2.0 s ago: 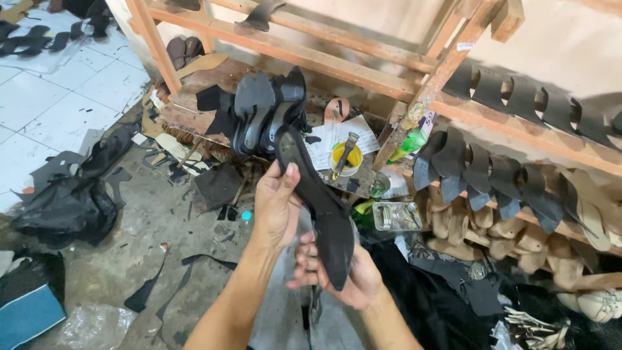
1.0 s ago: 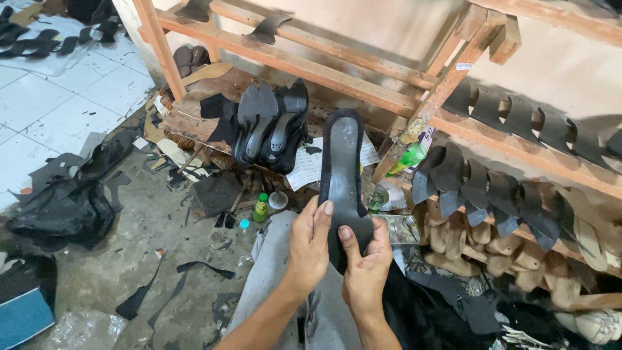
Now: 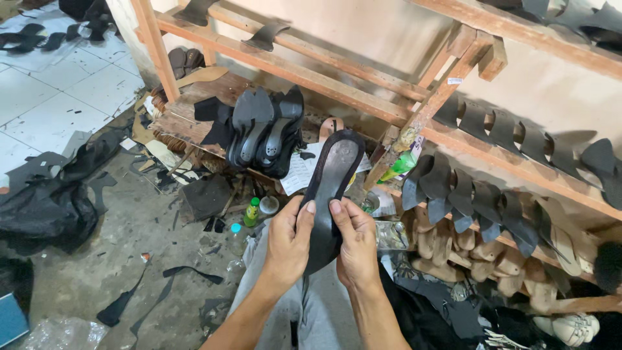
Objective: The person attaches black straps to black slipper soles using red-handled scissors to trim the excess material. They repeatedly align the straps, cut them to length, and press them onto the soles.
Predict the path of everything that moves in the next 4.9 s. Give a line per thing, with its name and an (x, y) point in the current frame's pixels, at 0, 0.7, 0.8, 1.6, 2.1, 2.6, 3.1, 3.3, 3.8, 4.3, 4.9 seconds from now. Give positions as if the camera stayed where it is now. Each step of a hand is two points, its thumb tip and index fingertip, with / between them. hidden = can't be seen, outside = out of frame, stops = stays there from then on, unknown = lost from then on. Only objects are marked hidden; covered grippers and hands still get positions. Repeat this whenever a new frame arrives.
black sole with fabric-wrapped edge: (328, 199) (321, 213) (313, 224) (313, 246) (327, 244) (325, 232) (318, 238) (326, 260) (326, 289) (333, 217) (308, 224)
left hand: (312, 201)/(316, 215) (290, 206)/(310, 194) (285, 193)/(318, 185) (277, 181)/(307, 177) (294, 202)/(308, 206) (309, 232)/(317, 222) (303, 207)/(307, 198) (314, 226)/(319, 214) (338, 252)/(344, 237) (309, 231)/(280, 188) (300, 214)/(317, 221)
right hand: (331, 204)/(319, 201) (338, 231)/(325, 215) (339, 240)/(324, 225) (337, 262)/(326, 246) (362, 263)/(351, 241) (354, 257)/(341, 230) (333, 250)/(330, 253) (336, 238)/(338, 231) (360, 223)/(355, 228) (358, 221)/(358, 209) (310, 272)/(313, 263)

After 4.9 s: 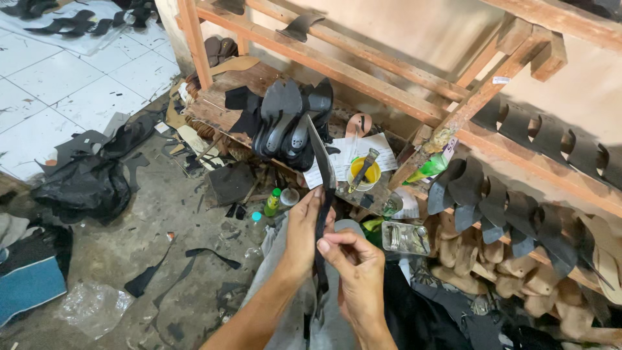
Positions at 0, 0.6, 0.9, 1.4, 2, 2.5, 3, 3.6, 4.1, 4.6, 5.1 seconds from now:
black sole with fabric-wrapped edge: (325, 199) (332, 204) (351, 211) (336, 201) (312, 294) (346, 261) (333, 235) (352, 219) (344, 219) (342, 219) (344, 214)
left hand: (317, 188)/(333, 199) (323, 201)/(325, 194) (332, 208)/(335, 206) (316, 186)/(319, 195) (299, 223)/(335, 261) (341, 244)/(339, 241) (327, 217)/(327, 214) (333, 232)/(331, 234) (325, 227)/(320, 232) (334, 215)/(334, 197) (332, 216)/(341, 214)
right hand: (321, 244)/(326, 237) (347, 205)/(348, 201) (371, 203)/(366, 214) (344, 215)/(339, 219) (382, 235)/(373, 240) (385, 196)/(362, 194) (346, 231)/(330, 233) (371, 218)/(350, 227) (356, 221)/(342, 231) (380, 213)/(382, 189) (371, 220)/(360, 226)

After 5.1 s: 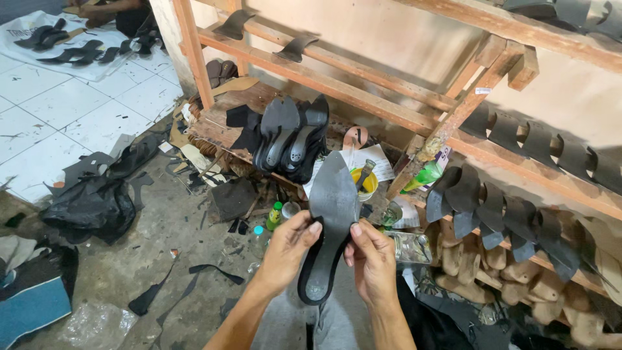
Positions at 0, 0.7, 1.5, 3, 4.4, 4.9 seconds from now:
black sole with fabric-wrapped edge: (330, 224) (343, 206) (337, 224) (303, 124) stops
black fabric sheet: (428, 321) (428, 321) (428, 321) (428, 321) (428, 321) (472, 301)
left hand: (319, 226)/(327, 224) (336, 265)/(338, 221) (336, 239)/(349, 231) (309, 225)/(307, 211) (367, 213)/(375, 207) (329, 205)/(335, 199)
right hand: (356, 229)/(347, 235) (345, 214)/(358, 194) (368, 211)/(357, 219) (363, 238)/(359, 233) (429, 280)/(424, 271) (399, 295)/(426, 288)

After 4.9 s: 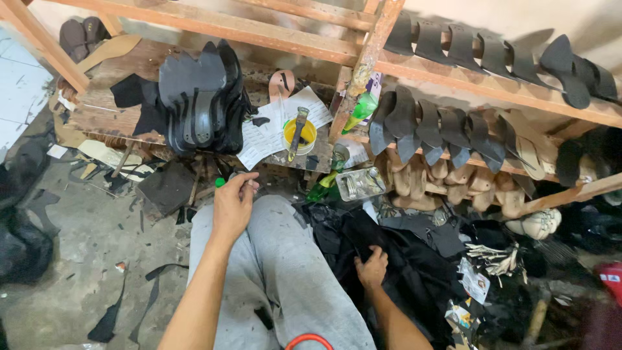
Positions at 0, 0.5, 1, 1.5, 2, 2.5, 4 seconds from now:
black fabric sheet: (394, 272) (396, 259) (446, 285) (452, 308) (428, 297) (435, 286) (369, 219)
left hand: (251, 183)/(256, 174) (269, 179)/(274, 171) (403, 240)/(409, 243) (473, 299)/(472, 286) (393, 226)/(384, 208) (384, 268)/(387, 248) (328, 180)/(337, 173)
right hand: (350, 247)/(373, 232) (387, 246)/(394, 246) (463, 237)/(464, 230) (496, 247)/(483, 245) (429, 296)/(442, 292) (416, 276)/(421, 267) (371, 206)/(379, 210)

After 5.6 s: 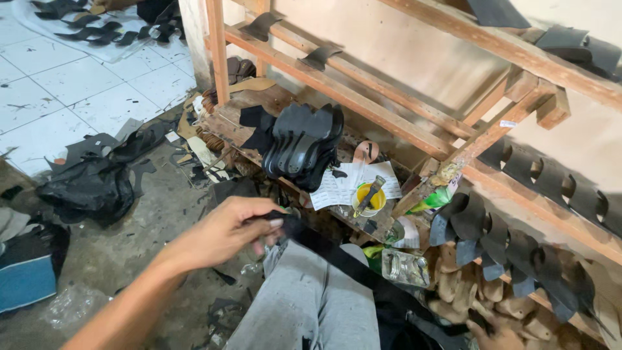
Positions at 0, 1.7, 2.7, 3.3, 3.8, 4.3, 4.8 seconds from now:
long black strap: (360, 270) (269, 232) (322, 298) (302, 298) (302, 301) (301, 299) (298, 297)
red-handled scissors: outside outside outside (366, 337) (361, 284) (357, 279) (356, 279)
left hand: (274, 224)/(285, 227) (89, 105)/(95, 96) (338, 260)/(339, 259) (344, 205)/(341, 209) (354, 232)/(348, 236) (349, 226)/(346, 230) (342, 219)/(341, 225)
right hand: (472, 331)/(489, 322) outside (363, 274)/(363, 266) outside (382, 295)/(333, 288) (374, 288)/(338, 287) (368, 289)/(339, 294)

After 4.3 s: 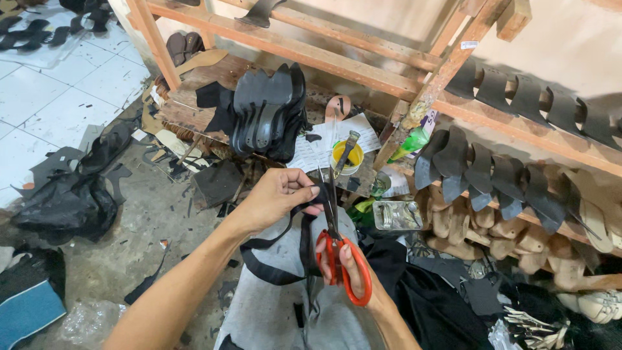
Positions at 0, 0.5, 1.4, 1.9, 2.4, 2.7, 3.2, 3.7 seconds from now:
long black strap: (280, 270) (277, 269) (264, 267) (289, 264) (273, 268) stops
red-handled scissors: (334, 239) (333, 240) (316, 242) (385, 192) (323, 252) (330, 241) (336, 241) (328, 240)
left hand: (316, 190)/(314, 194) (307, 184)/(308, 191) (291, 183)/(290, 188) (306, 215)/(305, 218) (295, 184)/(294, 189) (304, 196)/(308, 196) (306, 194)/(310, 197) (300, 195)/(303, 198)
right hand: (349, 245)/(320, 250) (344, 248)/(322, 257) (325, 257)/(304, 250) (343, 211)/(355, 204) (337, 261)/(311, 263) (341, 249)/(317, 255) (345, 249)/(330, 260) (340, 246)/(320, 259)

